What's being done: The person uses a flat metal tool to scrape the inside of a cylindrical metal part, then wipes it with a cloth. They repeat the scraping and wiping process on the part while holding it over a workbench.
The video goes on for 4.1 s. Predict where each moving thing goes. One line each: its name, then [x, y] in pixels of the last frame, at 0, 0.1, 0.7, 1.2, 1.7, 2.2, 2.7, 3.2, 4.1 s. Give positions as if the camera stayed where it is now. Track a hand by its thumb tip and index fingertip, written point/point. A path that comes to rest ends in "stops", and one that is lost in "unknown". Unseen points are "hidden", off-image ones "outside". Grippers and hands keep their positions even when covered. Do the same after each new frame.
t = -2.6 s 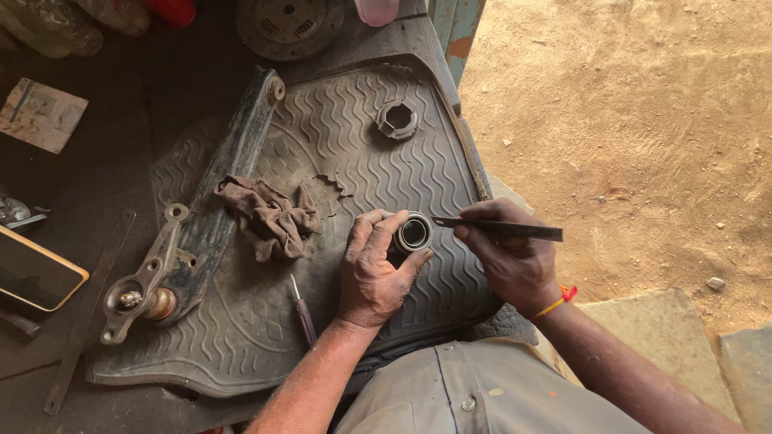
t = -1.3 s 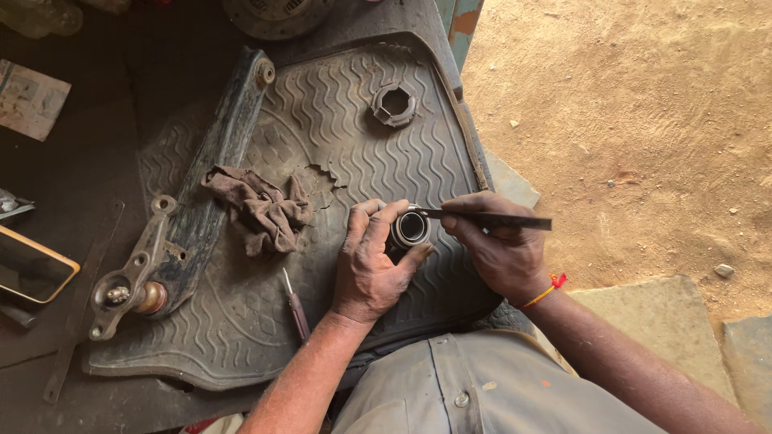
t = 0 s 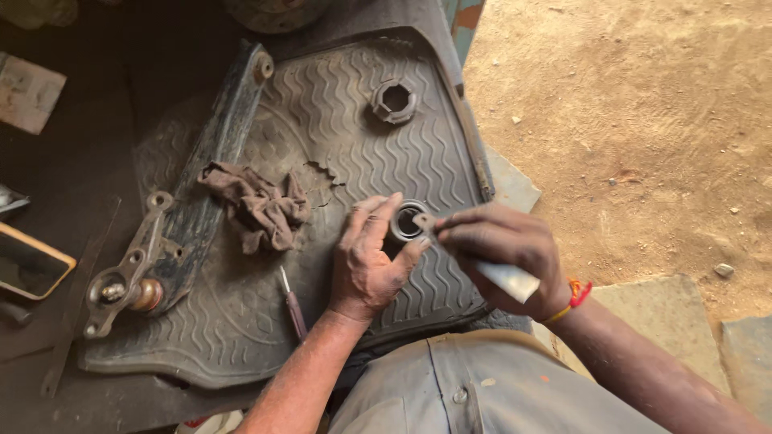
cylindrical metal bearing: [408, 223] [405, 223] [403, 224] [405, 224] [392, 219] [390, 214] stops
short flat metal blade: [476, 257] [489, 221] [489, 217] [487, 221] [503, 201] [459, 214] [478, 215] [455, 186] [449, 184]
left hand: [425, 241]/[394, 194] [422, 246]/[396, 195] [413, 243]/[384, 199] [423, 243]/[388, 199] [415, 235]/[381, 186] [406, 238]/[385, 187] [405, 235]/[381, 186] [407, 238]/[389, 183] [405, 239]/[390, 181]
right hand: [454, 247]/[448, 240] [466, 220]/[461, 209] [458, 214]/[461, 203] [456, 216]/[459, 207] [464, 215]/[460, 196] [448, 235]/[449, 212] [444, 225]/[449, 212] [430, 194]/[423, 197] [424, 198]/[416, 205]

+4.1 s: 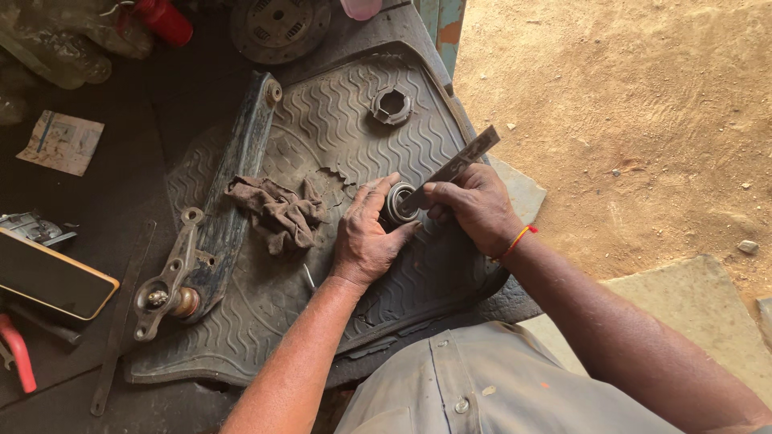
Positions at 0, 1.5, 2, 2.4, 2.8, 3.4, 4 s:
short flat metal blade: [450, 170] [469, 186] [469, 182] [467, 183] stops
left hand: [416, 227]/[395, 174] [422, 230]/[396, 184] [403, 227]/[394, 178] [407, 225]/[394, 177] [406, 227]/[395, 179] [408, 229]/[395, 181] [398, 228]/[393, 180]
right hand: [429, 186]/[423, 194] [442, 196]/[441, 190] [445, 191]/[443, 183] [441, 193]/[440, 186] stops

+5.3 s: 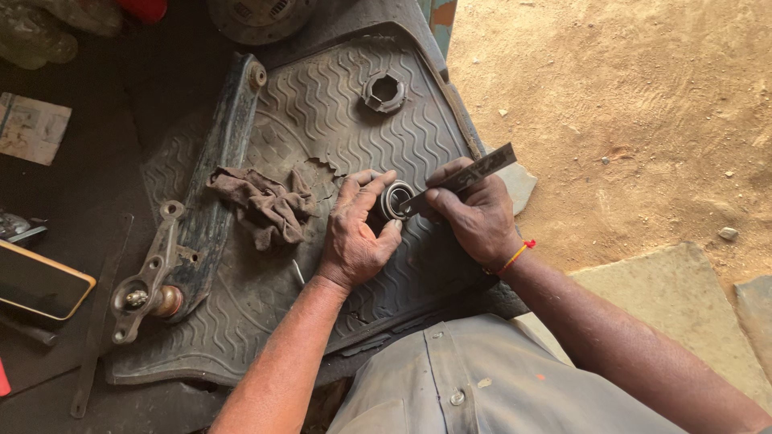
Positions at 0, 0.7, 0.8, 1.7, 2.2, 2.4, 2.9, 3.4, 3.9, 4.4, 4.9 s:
short flat metal blade: [458, 181] [476, 175] [477, 179] [464, 176] [478, 173] [477, 176] [465, 182] [476, 178] [468, 206] [479, 177] [471, 184]
right hand: [431, 193]/[432, 184] [446, 189]/[449, 175] [447, 196]/[450, 178] [434, 193]/[437, 181] [449, 184]/[453, 169] [449, 189]/[452, 173] [436, 200]/[440, 185] [447, 192]/[449, 177] [437, 219]/[440, 213] [452, 188]/[453, 180] [441, 194]/[436, 183]

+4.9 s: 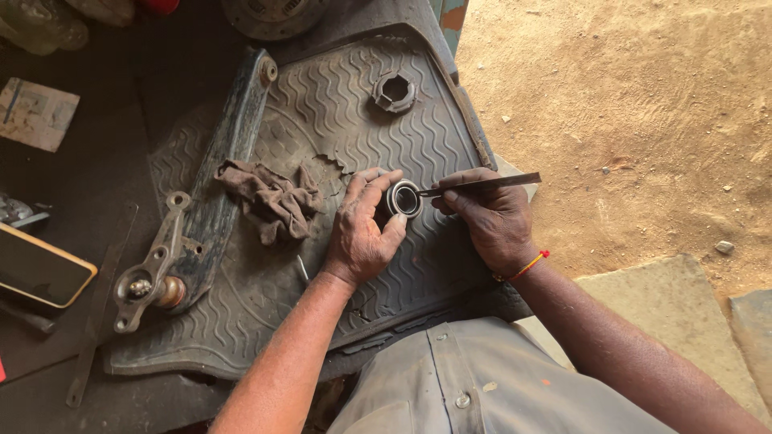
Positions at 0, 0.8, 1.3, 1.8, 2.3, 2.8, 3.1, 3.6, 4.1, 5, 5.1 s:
cylindrical metal bearing: [404, 199] [406, 202] [404, 201] [405, 202] [405, 202] [404, 204] [398, 204] [395, 205] [384, 199] stops
short flat metal blade: [479, 186] [466, 190] [450, 213] [476, 210] [458, 215] [485, 193] [481, 194] [478, 191] [479, 186] stops
left hand: [400, 217]/[395, 172] [395, 216]/[396, 176] [392, 216]/[397, 175] [391, 214]/[397, 175] [392, 217]/[396, 177] [384, 210]/[390, 181] [381, 207]/[379, 177] [393, 216]/[385, 180] [384, 215]/[375, 170] [380, 219]/[355, 156] [378, 218]/[359, 157]
right hand: [448, 194]/[444, 183] [433, 198]/[423, 186] [424, 219]/[413, 208] [446, 209]/[438, 203] [435, 225]/[429, 217] [456, 202]/[453, 192] [452, 204]/[448, 197] [450, 203]/[444, 189] [450, 195]/[446, 181] stops

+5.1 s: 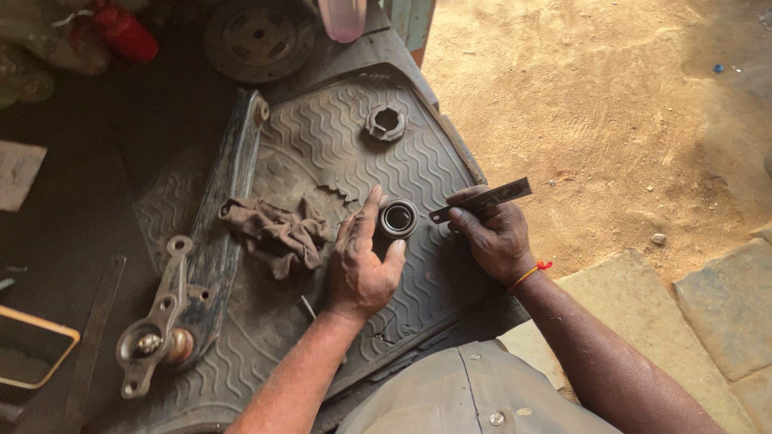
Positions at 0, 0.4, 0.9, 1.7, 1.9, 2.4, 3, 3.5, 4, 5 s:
short flat metal blade: [480, 201] [479, 203] [478, 204] [478, 206] [478, 206] [476, 209] [478, 209] [466, 222] [444, 219] [474, 166]
left hand: [396, 244]/[373, 186] [385, 243]/[363, 208] [387, 245]/[358, 191] [394, 245]/[390, 217] [392, 245]/[376, 229] [397, 246]/[386, 215] [409, 251]/[383, 209] [420, 250]/[389, 211] [423, 249]/[389, 211] [417, 248]/[386, 213]
right hand: [454, 212]/[451, 202] [453, 215]/[450, 204] [454, 216]/[449, 204] [452, 217]/[447, 207] [453, 217]/[449, 208] [452, 218]/[447, 210] [453, 219]/[449, 209] [431, 229]/[430, 220] [414, 230]/[413, 223] [441, 173]/[449, 161]

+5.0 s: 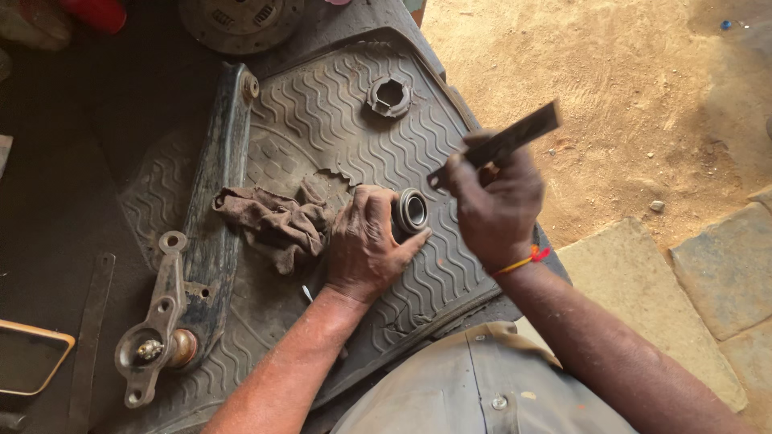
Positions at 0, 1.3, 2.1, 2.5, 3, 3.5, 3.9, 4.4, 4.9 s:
cylindrical metal bearing: [410, 211] [392, 217] stops
short flat metal blade: [495, 147] [534, 191] [509, 219] [503, 213] [499, 213] [500, 206] [524, 192] [307, 223] [307, 223]
dirty brown cloth: [274, 224] [274, 224] [478, 200] [483, 191] [469, 195] [429, 192] [237, 267] [292, 354] [543, 201]
left hand: [427, 234]/[394, 198] [360, 227]/[317, 180] [434, 196]/[423, 184] [435, 191]/[424, 186] [434, 220]/[432, 187] [410, 176]/[409, 167] [204, 229]/[211, 205] [267, 326]/[269, 292] [426, 251]/[364, 198]
right hand: [458, 155]/[467, 141] [510, 197]/[514, 193] [497, 237]/[498, 236] [494, 232]/[497, 230] [485, 228]/[488, 222] [481, 218]/[472, 212] [495, 199]/[481, 190] [327, 255]/[305, 185] [497, 204]/[485, 167]

